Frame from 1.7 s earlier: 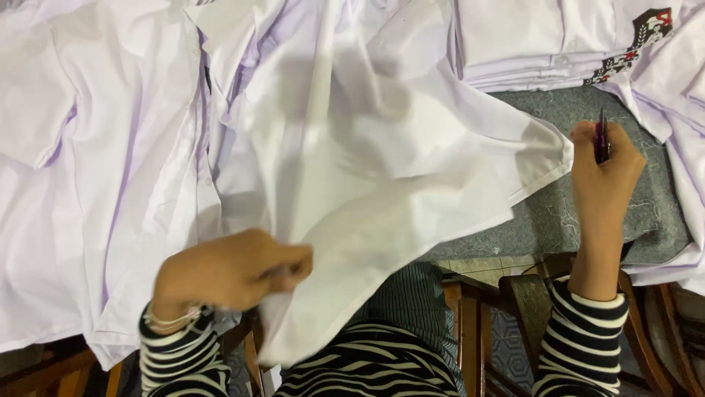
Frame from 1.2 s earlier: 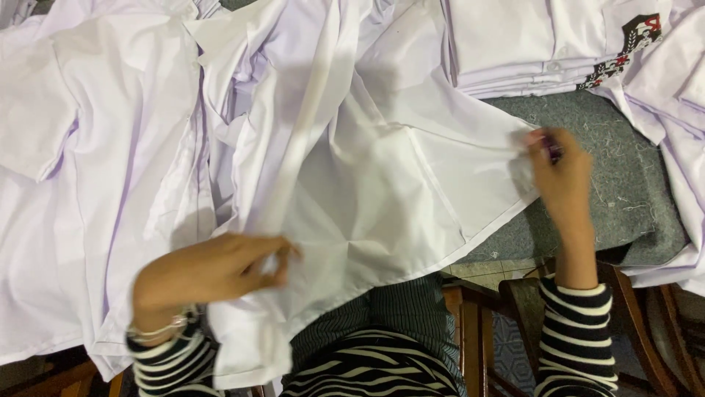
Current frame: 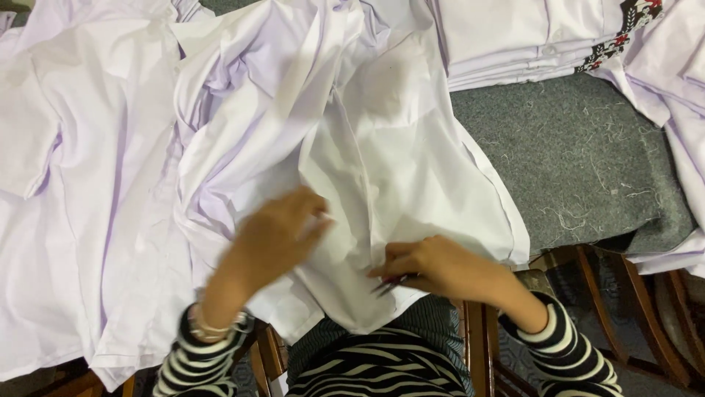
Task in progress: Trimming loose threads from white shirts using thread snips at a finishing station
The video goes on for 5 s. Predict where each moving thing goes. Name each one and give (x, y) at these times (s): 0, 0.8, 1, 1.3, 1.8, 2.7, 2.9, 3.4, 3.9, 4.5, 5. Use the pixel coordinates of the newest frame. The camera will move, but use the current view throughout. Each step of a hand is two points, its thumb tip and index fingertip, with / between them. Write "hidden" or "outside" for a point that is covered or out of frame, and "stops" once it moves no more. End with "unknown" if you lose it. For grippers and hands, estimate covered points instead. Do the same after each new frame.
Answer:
white shirt: (336, 160) (333, 159) (330, 158) (330, 158) (330, 158) (331, 159) (331, 160) (331, 153) (334, 149) (337, 128) (335, 120)
pink and black thread snips: (392, 282) (386, 202) (394, 194) (405, 189) (553, 116) (396, 245) (427, 216) (489, 154) (414, 160) (418, 156) (411, 152)
left hand: (325, 228)/(323, 214) (359, 227)/(352, 230) (361, 222)/(360, 193) (358, 214)/(353, 191) (353, 211)/(355, 192) (356, 203)/(341, 184) (350, 198)/(336, 184) (337, 192)/(354, 180) (360, 171)/(352, 169) (389, 157)/(381, 150) (385, 168)/(381, 162)
right hand: (397, 282)/(375, 278) (373, 206)/(376, 200) (376, 201)/(378, 199) (385, 199)/(387, 193) (533, 112)/(543, 105) (394, 258)/(399, 252) (414, 228)/(418, 223) (464, 165)/(468, 147) (385, 174)/(389, 166) (387, 163)/(392, 170) (384, 154)/(384, 161)

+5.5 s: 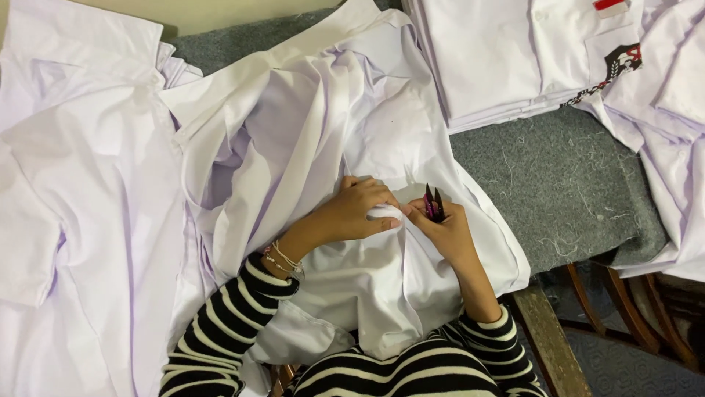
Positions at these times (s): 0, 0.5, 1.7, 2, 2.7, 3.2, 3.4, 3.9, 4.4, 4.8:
pink and black thread snips: (433, 205) (420, 214) (412, 221) (416, 216) (447, 192) (492, 183) (536, 172) (467, 190) (500, 175) (447, 204)
left hand: (399, 224)/(394, 211) (394, 218)/(391, 212) (391, 220)/(389, 216) (391, 220)/(390, 216) (384, 215)/(383, 218) (342, 144)/(348, 145) (327, 154)/(346, 143) (367, 200)/(370, 197) (367, 202)/(364, 205) (365, 204)/(351, 209)
right hand: (402, 208)/(404, 209) (420, 213)/(413, 233) (409, 226)/(407, 232) (414, 219)/(411, 230) (416, 194)/(436, 184) (459, 174)/(477, 187) (504, 160)/(519, 177) (437, 192)/(442, 187) (470, 172)/(479, 173) (429, 211)/(426, 197)

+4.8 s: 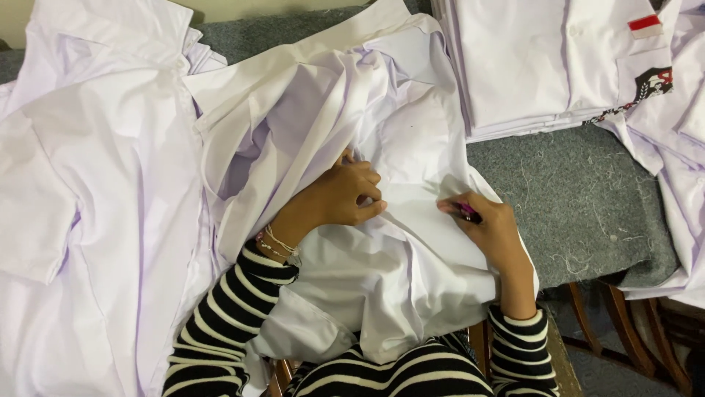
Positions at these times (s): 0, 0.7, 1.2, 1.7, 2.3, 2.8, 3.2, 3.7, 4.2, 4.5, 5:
white shirt: (352, 185) (355, 180) (356, 181) (358, 186) (366, 186) (369, 184) (370, 185) (370, 186) (374, 192) (374, 192) (371, 204)
pink and black thread snips: (465, 211) (451, 242) (444, 207) (458, 193) (466, 190) (463, 214) (459, 210) (458, 209) (538, 213) (543, 206) (514, 194)
left hand: (383, 204)/(367, 209) (380, 203)/(363, 209) (381, 202)/(366, 208) (426, 202)/(425, 186) (437, 196)/(432, 192) (441, 191)/(437, 187) (443, 191)/(439, 188) (441, 191)/(437, 189) (487, 186)/(484, 183) (496, 187)/(528, 170) (408, 291)/(401, 285)
right hand: (446, 217)/(444, 202) (455, 248)/(438, 226) (432, 212)/(437, 196) (442, 196)/(446, 193) (459, 199)/(465, 188) (453, 218)/(460, 211) (450, 212)/(457, 205) (449, 210)/(454, 208) (525, 207)/(527, 200) (543, 214)/(535, 205) (486, 194)/(509, 194)

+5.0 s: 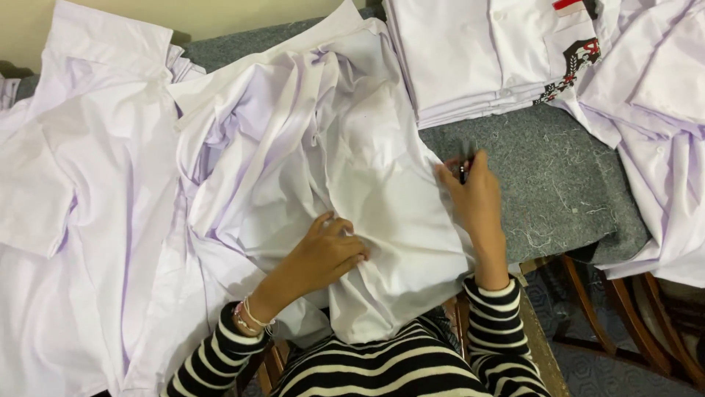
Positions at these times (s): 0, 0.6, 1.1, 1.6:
white shirt: (328, 182) (316, 207) (318, 219) (331, 219)
pink and black thread snips: (464, 168) (479, 239) (439, 202) (487, 206)
left hand: (365, 261)/(362, 258) (358, 331)/(361, 331) (362, 309)/(368, 309) (296, 253)/(292, 207)
right hand: (437, 169)/(460, 169) (453, 247)/(468, 250) (409, 213)/(441, 211) (453, 209)/(475, 203)

